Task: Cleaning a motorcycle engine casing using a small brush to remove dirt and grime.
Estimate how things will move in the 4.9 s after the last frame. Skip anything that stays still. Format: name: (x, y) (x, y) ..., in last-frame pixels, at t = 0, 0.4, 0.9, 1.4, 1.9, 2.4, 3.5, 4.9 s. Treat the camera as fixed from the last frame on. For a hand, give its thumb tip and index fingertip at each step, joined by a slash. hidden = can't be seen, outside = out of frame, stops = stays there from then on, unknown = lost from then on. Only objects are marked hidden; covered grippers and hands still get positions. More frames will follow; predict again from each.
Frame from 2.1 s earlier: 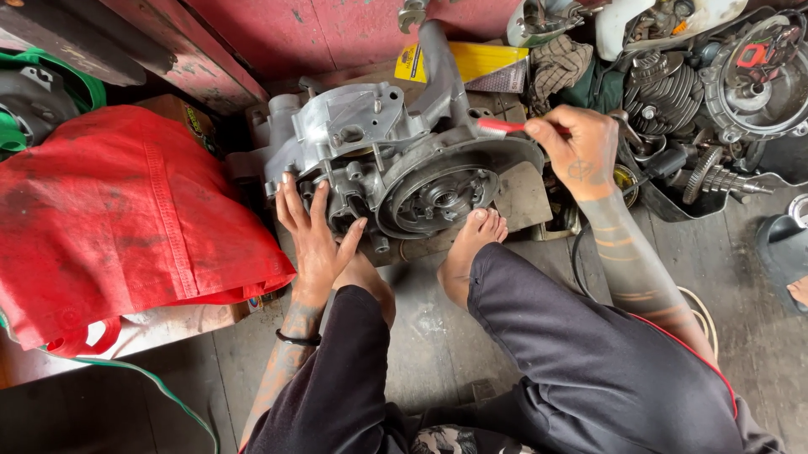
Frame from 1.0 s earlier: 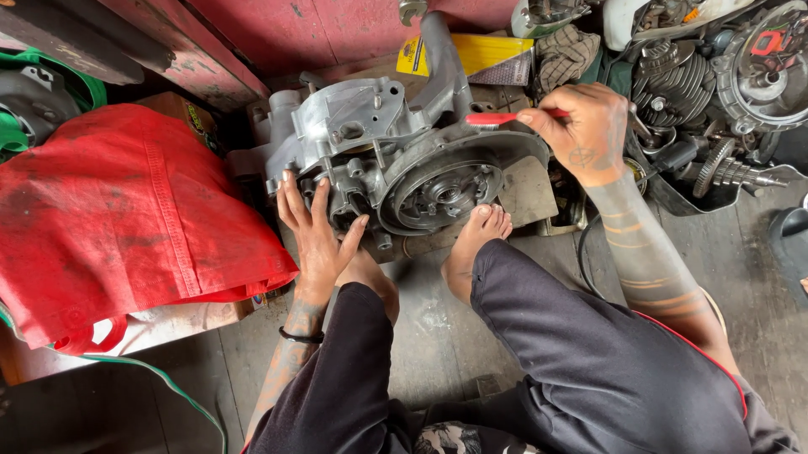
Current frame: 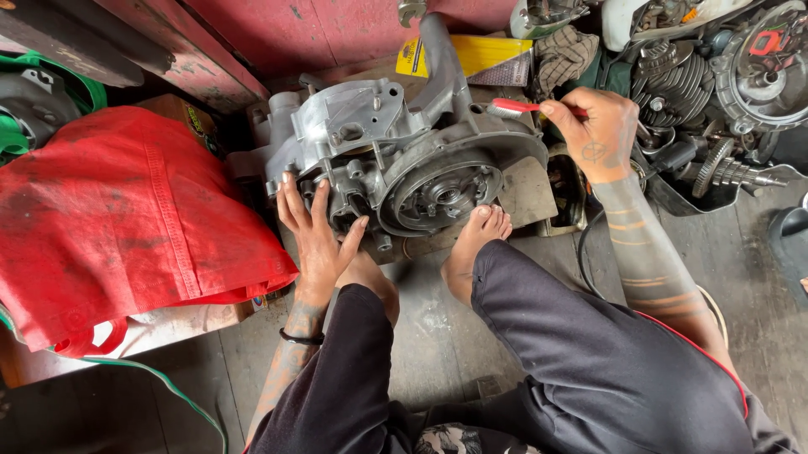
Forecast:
red toothbrush: (533, 107) (541, 112) (540, 125) (539, 117) (536, 126) (547, 134) (566, 146) (552, 186)
right hand: (539, 103)/(561, 117) (551, 109)/(565, 127) (551, 116)/(561, 135) (551, 111)/(561, 129) (544, 116)/(557, 132) (544, 130)/(569, 130) (564, 142)/(590, 143) (557, 190)/(561, 198)

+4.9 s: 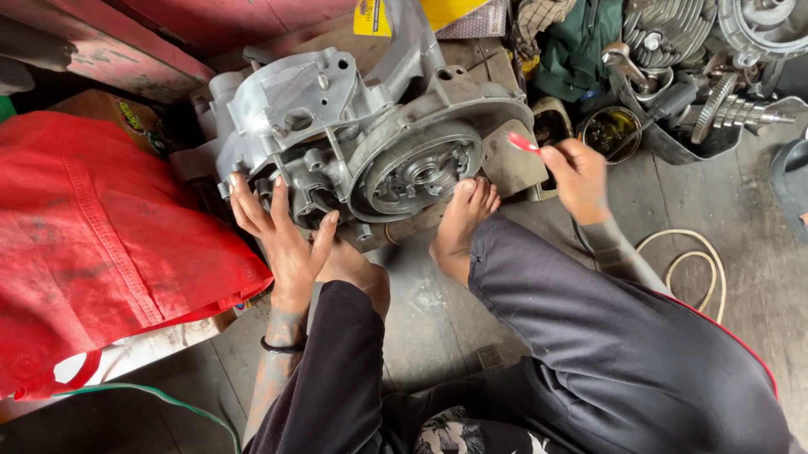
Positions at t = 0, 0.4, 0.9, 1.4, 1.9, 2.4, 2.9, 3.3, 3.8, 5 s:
red toothbrush: (535, 150) (522, 158) (513, 175) (495, 202) (481, 204) (492, 177) (477, 179) (476, 190) (475, 197) (479, 197)
right hand: (541, 155)/(545, 163) (534, 154)/(532, 171) (524, 179)/(521, 186) (504, 198)/(494, 202) (486, 216)/(478, 215) (496, 195)/(482, 198) (482, 198)/(472, 199) (481, 206)/(471, 208) (481, 212)/(472, 215) (482, 214)/(468, 222)

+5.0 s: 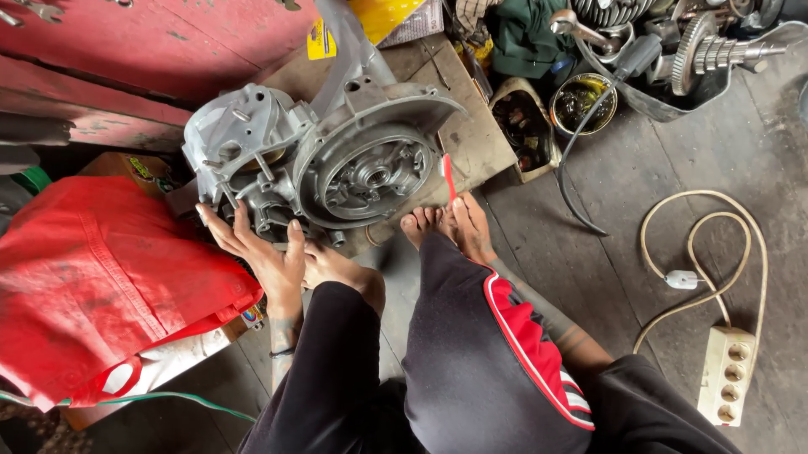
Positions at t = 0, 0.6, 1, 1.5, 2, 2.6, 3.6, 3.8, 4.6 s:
red toothbrush: (452, 188) (440, 194) (444, 188) (454, 188) (448, 191) (455, 203) (466, 179) (469, 166) (471, 161)
left hand: (301, 217)/(244, 200) (303, 216)/(244, 199) (304, 217)/(245, 197) (303, 221)/(246, 199) (305, 218)/(247, 196) (309, 224)/(249, 202) (306, 239)/(271, 226) (341, 214)/(323, 208) (337, 231)/(335, 231)
right hand: (457, 204)/(446, 214) (445, 197)/(438, 208) (451, 193)/(444, 208) (462, 194)/(459, 208) (459, 201)/(451, 217) (465, 214)/(456, 229) (479, 193)/(470, 178) (487, 185)/(473, 169) (492, 170)/(473, 160)

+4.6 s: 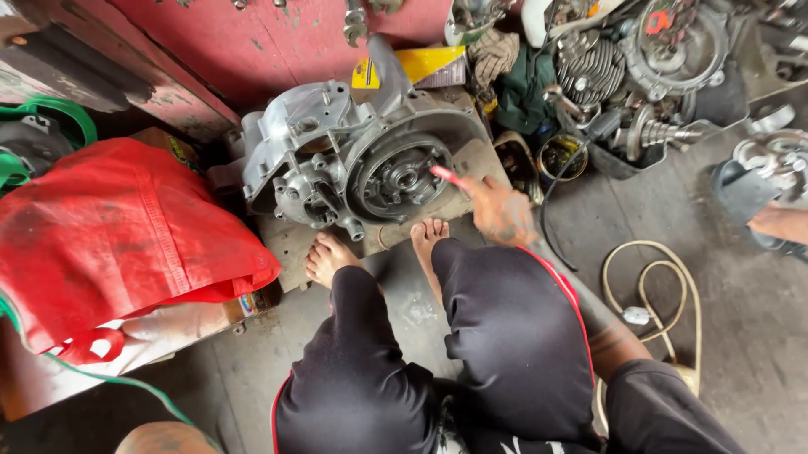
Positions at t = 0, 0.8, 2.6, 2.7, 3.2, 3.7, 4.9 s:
red toothbrush: (460, 183) (465, 187) (494, 84) (478, 77) (442, 80) (427, 77) (396, 97)
left hand: (322, 235)/(319, 235) (332, 230)/(328, 233) (308, 235)/(286, 183) (314, 211)/(301, 165) (299, 204)/(280, 174) (322, 216)/(269, 183) (338, 217)/(294, 189)
right hand: (477, 192)/(461, 182) (484, 197)/(474, 188) (497, 95)/(488, 82) (477, 91)/(471, 74) (434, 85)/(461, 84) (419, 93)/(443, 81) (397, 89)/(402, 80)

